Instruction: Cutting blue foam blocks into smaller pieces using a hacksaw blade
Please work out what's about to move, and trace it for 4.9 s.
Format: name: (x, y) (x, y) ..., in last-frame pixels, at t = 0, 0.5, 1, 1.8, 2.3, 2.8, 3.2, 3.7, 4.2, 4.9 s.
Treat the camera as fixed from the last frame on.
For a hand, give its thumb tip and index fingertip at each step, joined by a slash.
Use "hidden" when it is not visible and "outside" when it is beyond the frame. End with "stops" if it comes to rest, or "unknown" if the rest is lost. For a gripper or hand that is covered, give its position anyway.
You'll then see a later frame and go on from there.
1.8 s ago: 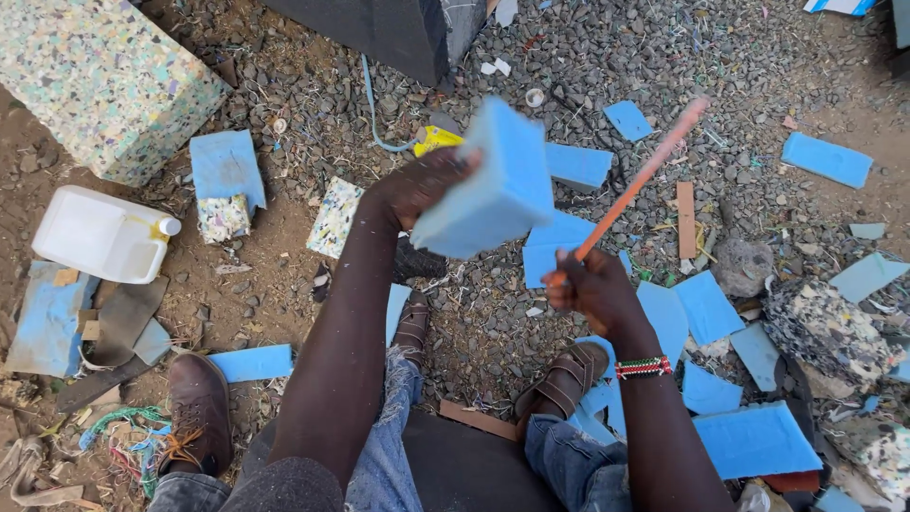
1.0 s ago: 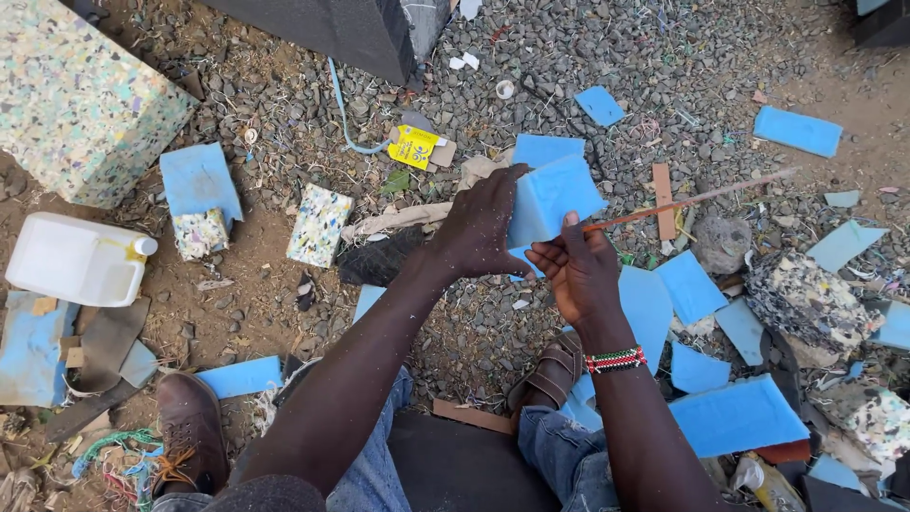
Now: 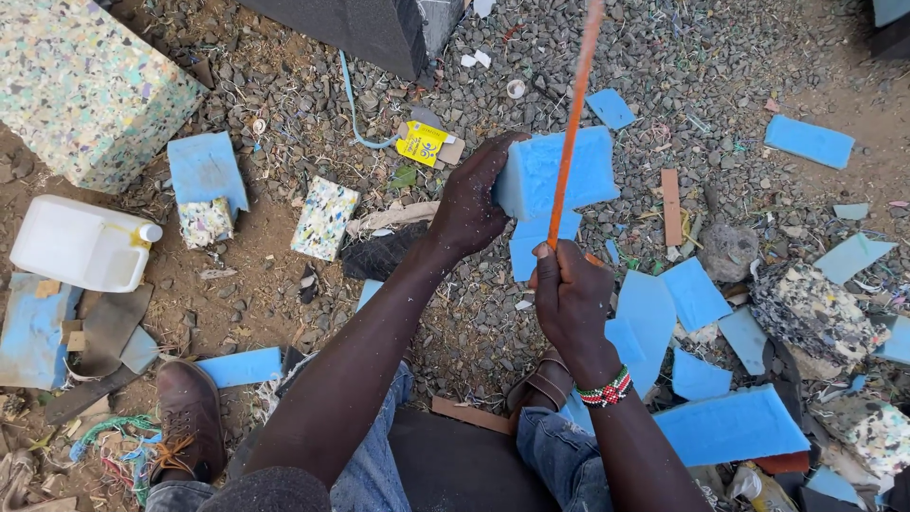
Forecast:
blue foam block: (559, 174) (565, 197) (566, 198) (494, 136) (472, 119) (455, 118) (462, 121) (471, 139) (512, 171) (472, 149)
orange hacksaw blade: (572, 131) (546, 127) (545, 128) (471, 143) (516, 131) (503, 134) (518, 130) (521, 129) (562, 115) (509, 129)
left hand: (504, 199)/(531, 132) (511, 198)/(547, 156) (505, 209)/(545, 155) (454, 172)/(455, 112) (455, 141)/(413, 93) (429, 107)/(433, 100) (445, 113)/(443, 103) (468, 127)/(459, 121) (514, 154)/(502, 148) (469, 121)/(461, 138)
right hand: (550, 248)/(535, 255) (550, 246)/(537, 261) (554, 243)/(540, 259) (517, 262)/(512, 292) (526, 257)/(508, 280) (526, 258)/(505, 277) (535, 259)/(544, 213) (540, 257)/(546, 212) (556, 244)/(572, 199) (527, 255)/(531, 212)

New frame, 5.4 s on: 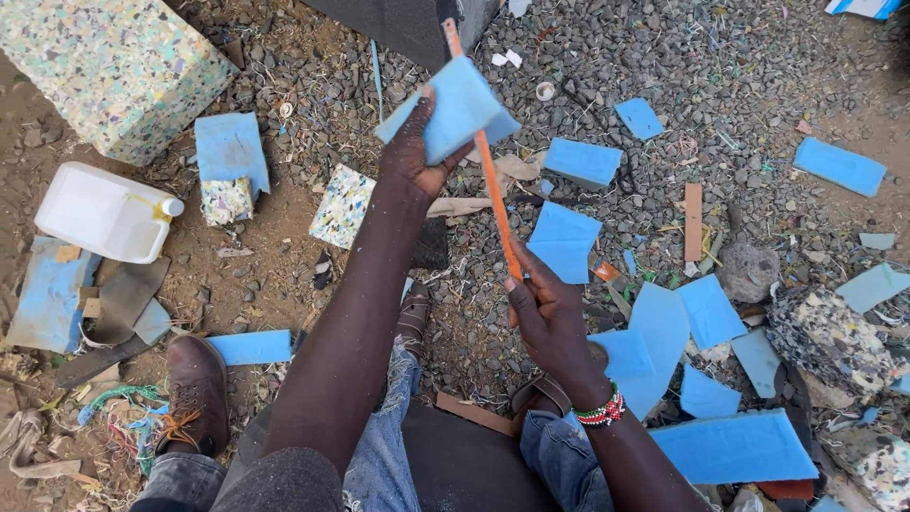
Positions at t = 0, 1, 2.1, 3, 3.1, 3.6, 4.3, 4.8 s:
blue foam block: (451, 112) (546, 166) (445, 99) (520, 156) (508, 149) (460, 114) (495, 122) (556, 174)
orange hacksaw blade: (485, 154) (572, 126) (470, 158) (521, 137) (508, 141) (467, 161) (492, 149) (540, 129)
left hand: (429, 94)/(433, 105) (545, 147)/(529, 155) (425, 87)/(417, 101) (521, 129)/(496, 150) (505, 124)/(483, 147) (429, 93)/(437, 106) (469, 105)/(471, 104) (549, 162)/(544, 159)
right hand: (510, 284)/(517, 237) (580, 250)/(589, 210) (509, 285)/(510, 240) (538, 251)/(539, 211) (527, 257)/(528, 216) (494, 282)/(494, 236) (525, 269)/(524, 227) (556, 247)/(559, 211)

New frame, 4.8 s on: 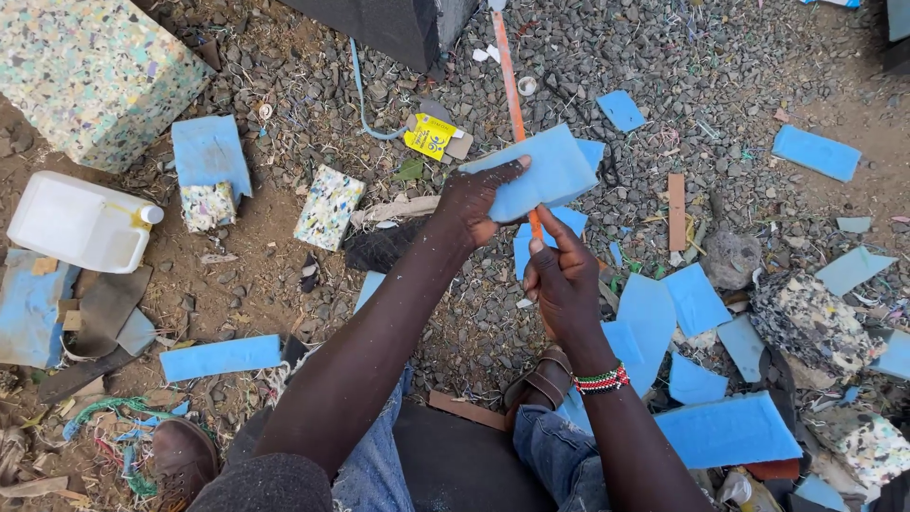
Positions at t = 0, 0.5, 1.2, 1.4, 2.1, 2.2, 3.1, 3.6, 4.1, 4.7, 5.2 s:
blue foam block: (536, 172) (499, 156) (441, 114) (437, 111) (502, 148) (520, 159) (491, 144) (442, 112) (404, 99) (430, 106) (533, 181)
orange hacksaw blade: (518, 128) (482, 141) (434, 169) (439, 161) (476, 149) (487, 147) (454, 154) (424, 180) (411, 202) (421, 192) (472, 153)
left hand: (529, 160)/(524, 158) (486, 139)/(491, 140) (406, 88)/(413, 93) (365, 76)/(413, 79) (490, 137)/(491, 127) (509, 150)/(508, 138) (476, 129)/(469, 122) (424, 101)/(413, 91) (378, 89)/(374, 74) (415, 83)/(409, 89) (526, 167)/(516, 156)
right hand: (538, 245)/(540, 209) (511, 259)/(509, 219) (483, 286)/(475, 243) (494, 285)/(488, 241) (516, 266)/(511, 228) (522, 262)/(518, 224) (502, 270)/(494, 233) (488, 293)/(475, 254) (486, 313)/(471, 271) (492, 308)/(479, 264) (510, 259)/(507, 224)

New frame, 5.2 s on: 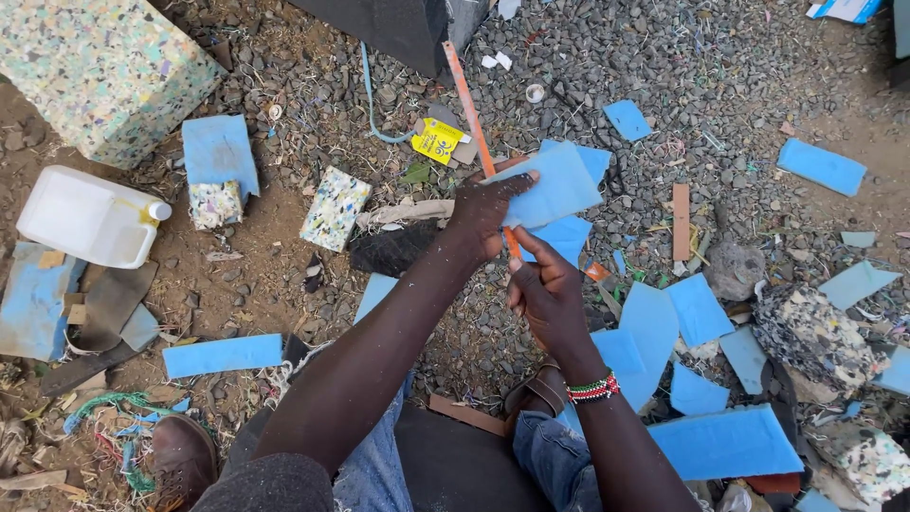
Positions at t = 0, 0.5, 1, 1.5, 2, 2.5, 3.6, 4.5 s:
blue foam block: (543, 186) (502, 151) (482, 135) (458, 123) (450, 115) (430, 118) (595, 206) (579, 207)
orange hacksaw blade: (485, 156) (450, 169) (444, 181) (438, 193) (446, 207) (573, 140) (678, 173) (655, 180)
thin blue foam slice: hidden hidden hidden hidden hidden (542, 42) (607, 129) (607, 129)
left hand: (537, 172)/(527, 161) (491, 137)/(479, 125) (465, 119)/(463, 109) (431, 101)/(437, 96) (422, 102)/(415, 84) (369, 86)/(403, 90) (573, 198)/(572, 163) (618, 220)/(561, 161)
right hand: (520, 262)/(517, 228) (505, 277)/(494, 238) (505, 285)/(492, 247) (507, 299)/(493, 260) (528, 308)/(509, 266) (597, 257)/(581, 224) (615, 225)/(603, 233) (590, 227)/(572, 227)

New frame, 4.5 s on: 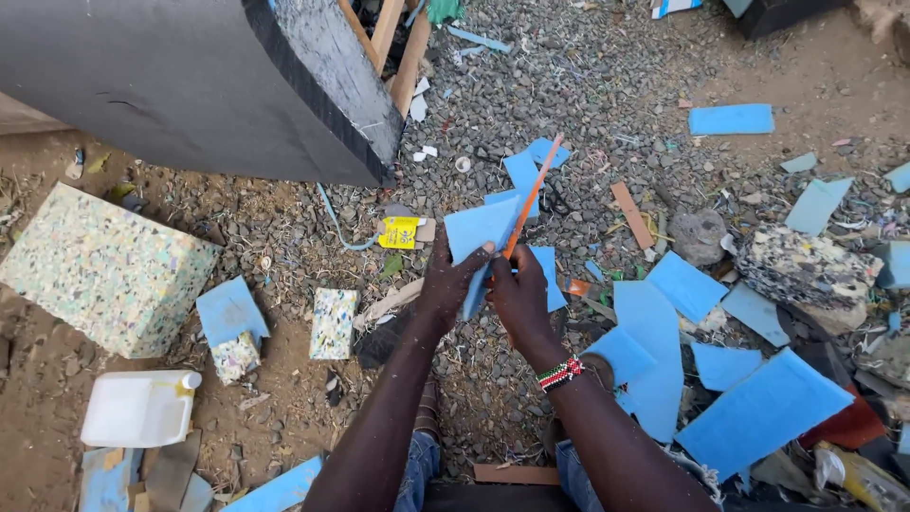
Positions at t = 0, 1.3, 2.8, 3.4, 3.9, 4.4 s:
blue foam block: (482, 242) (445, 230) (487, 246) (455, 237) (446, 240) (432, 239)
orange hacksaw blade: (532, 198) (539, 171) (546, 172) (469, 163) (433, 178) (416, 189)
left hand: (501, 240)/(455, 214) (445, 214)/(452, 233) (493, 255)/(470, 208) (456, 223)/(446, 222) (430, 213)/(433, 221) (398, 203)/(413, 221)
right hand: (499, 253)/(490, 259) (502, 259)/(496, 244) (549, 231)/(534, 231) (481, 264)/(470, 264) (468, 272)/(460, 287) (463, 281)/(457, 300)

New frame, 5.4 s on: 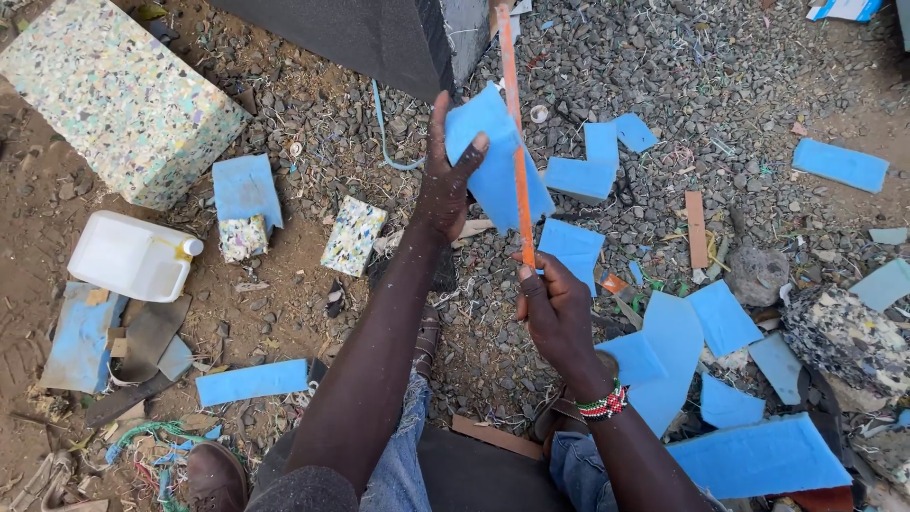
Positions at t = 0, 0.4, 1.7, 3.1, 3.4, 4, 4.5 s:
blue foam block: (495, 159) (476, 170) (469, 177) (517, 214) (494, 198) (508, 208) (548, 230)
orange hacksaw blade: (518, 142) (493, 147) (471, 180) (510, 180) (481, 193) (493, 188) (536, 176)
left hand: (482, 140)/(445, 93) (454, 119)/(446, 110) (456, 120)/(426, 133) (525, 166)/(489, 171) (486, 146)/(455, 154) (485, 142)/(486, 160) (547, 182)/(527, 195)
right hand: (525, 271)/(510, 255) (529, 279)/(526, 239) (503, 298)/(500, 256) (531, 265)/(530, 231) (510, 292)/(505, 253) (531, 283)/(522, 248) (552, 259)/(553, 229)

